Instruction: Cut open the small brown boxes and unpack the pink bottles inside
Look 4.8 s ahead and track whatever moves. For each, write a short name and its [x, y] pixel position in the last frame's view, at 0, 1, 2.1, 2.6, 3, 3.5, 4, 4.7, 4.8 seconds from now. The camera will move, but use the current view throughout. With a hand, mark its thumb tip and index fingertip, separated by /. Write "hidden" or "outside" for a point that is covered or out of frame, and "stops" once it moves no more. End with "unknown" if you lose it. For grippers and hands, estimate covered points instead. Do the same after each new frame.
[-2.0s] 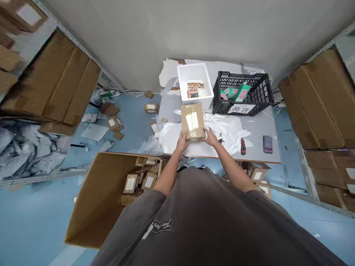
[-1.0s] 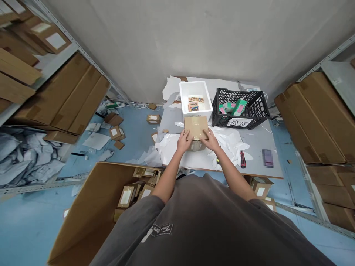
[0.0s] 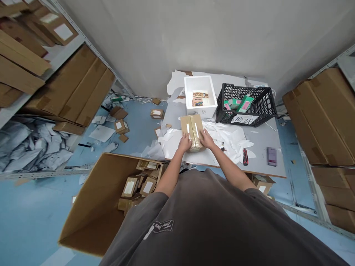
small brown cardboard box: [193, 132] [193, 138] [195, 140] stops
yellow and black utility knife: hidden hidden hidden [176, 127] [192, 150] [200, 150] [212, 155] [234, 163] [234, 164]
left hand: [193, 140]/[189, 132] [194, 154]/[188, 141] [194, 143]/[189, 127] [193, 143]/[189, 128] [193, 143]/[188, 127] [194, 143]/[186, 128] [194, 144]/[180, 135] [199, 156]/[205, 145] [198, 156]/[205, 145]

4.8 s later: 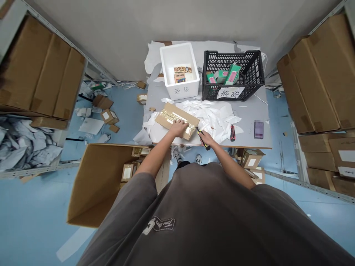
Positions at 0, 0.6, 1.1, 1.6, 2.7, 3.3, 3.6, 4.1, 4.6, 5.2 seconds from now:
small brown cardboard box: [177, 121] [176, 124] [175, 125] [175, 124] [175, 127] [176, 127] [175, 127] [178, 129] [182, 127] [179, 126]
yellow and black utility knife: [204, 140] [199, 131] [202, 135] [201, 137] [201, 130] [199, 126] [212, 120] [199, 122] [198, 133] [198, 114]
left hand: [182, 138]/[188, 125] [182, 140]/[187, 127] [181, 141]/[187, 126] [181, 140]/[186, 126] [188, 126]/[184, 116] [188, 126]/[183, 118] [188, 127]/[183, 117] [179, 127]/[173, 120] [176, 139]/[183, 136] [182, 141]/[187, 128]
right hand: [199, 133]/[199, 136] [196, 131]/[197, 133] [196, 132]/[198, 134] [193, 132]/[197, 134] [197, 131]/[198, 129] [198, 128]/[199, 127] [209, 122]/[210, 122] [191, 119]/[197, 118] [189, 132]/[196, 129] [193, 114]/[196, 115]

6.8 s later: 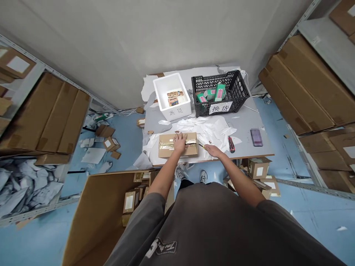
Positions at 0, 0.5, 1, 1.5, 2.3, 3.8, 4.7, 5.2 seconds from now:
small brown cardboard box: [178, 145] [179, 146] [179, 148] [179, 148] [174, 147] [171, 141] [177, 142] [176, 143]
yellow and black utility knife: [205, 147] [205, 144] [211, 139] [204, 150] [190, 138] [187, 147] [172, 134] [186, 142]
left hand: [189, 146]/[186, 134] [188, 144]/[186, 135] [188, 145]/[186, 136] [186, 144]/[182, 136] [171, 155]/[163, 149] unknown
right hand: [202, 147]/[203, 151] [199, 147]/[199, 143] [208, 142]/[209, 139] [194, 149]/[200, 149] [180, 136]/[186, 137] [181, 142]/[184, 143] [167, 133]/[170, 134] unknown

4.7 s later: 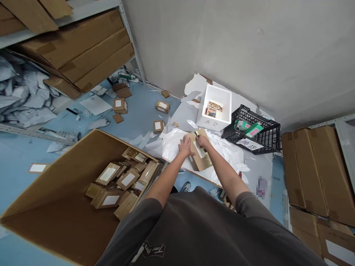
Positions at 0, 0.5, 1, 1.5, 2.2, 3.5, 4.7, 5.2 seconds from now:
small brown cardboard box: [200, 150] [198, 151] [201, 148] [201, 148] [195, 153] [194, 153] [194, 155] [193, 152]
yellow and black utility knife: [200, 140] [209, 156] [219, 172] [221, 174] [216, 162] [218, 174] [218, 170] [214, 160]
left hand: [198, 154]/[192, 139] [199, 153]/[191, 138] [197, 154]/[190, 138] [197, 162]/[205, 154] [197, 171]/[205, 159] [203, 161]/[206, 147] [204, 160]/[204, 149] [185, 155]/[181, 145]

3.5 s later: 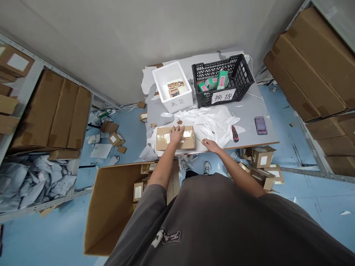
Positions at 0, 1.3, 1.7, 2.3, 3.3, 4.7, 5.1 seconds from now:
yellow and black utility knife: [205, 143] [203, 139] [197, 132] [199, 134] [204, 138] [213, 148] [201, 138]
left hand: [188, 140]/[184, 126] [187, 138]/[183, 130] [168, 145]/[161, 139] [169, 151]/[173, 143] [190, 150]/[187, 136] [190, 139]/[185, 126] [188, 136]/[185, 128]
right hand: [202, 142]/[201, 144] [198, 137]/[201, 138] [189, 130]/[195, 130] unknown

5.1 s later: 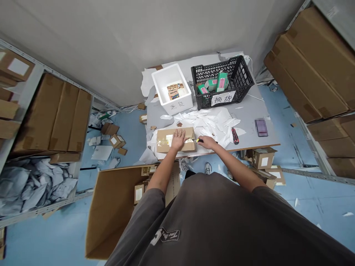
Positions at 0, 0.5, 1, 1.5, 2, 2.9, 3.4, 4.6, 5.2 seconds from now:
small brown cardboard box: [176, 140] [176, 142] [176, 141] [177, 142] [169, 139] [168, 138] [162, 142] [164, 139] [166, 138]
yellow and black utility knife: [201, 140] [212, 140] [216, 139] stops
left hand: [188, 139]/[185, 131] [190, 142]/[185, 132] [191, 143]/[185, 133] [179, 141]/[175, 132] [164, 143]/[155, 142] [161, 139]/[159, 134] [158, 148]/[162, 143] [170, 161]/[170, 158] [170, 157]/[171, 156]
right hand: [196, 144]/[198, 141] [207, 135]/[208, 136] [217, 132]/[217, 133] [190, 147]/[193, 139] [176, 125]/[183, 120] [172, 141]/[178, 133] unknown

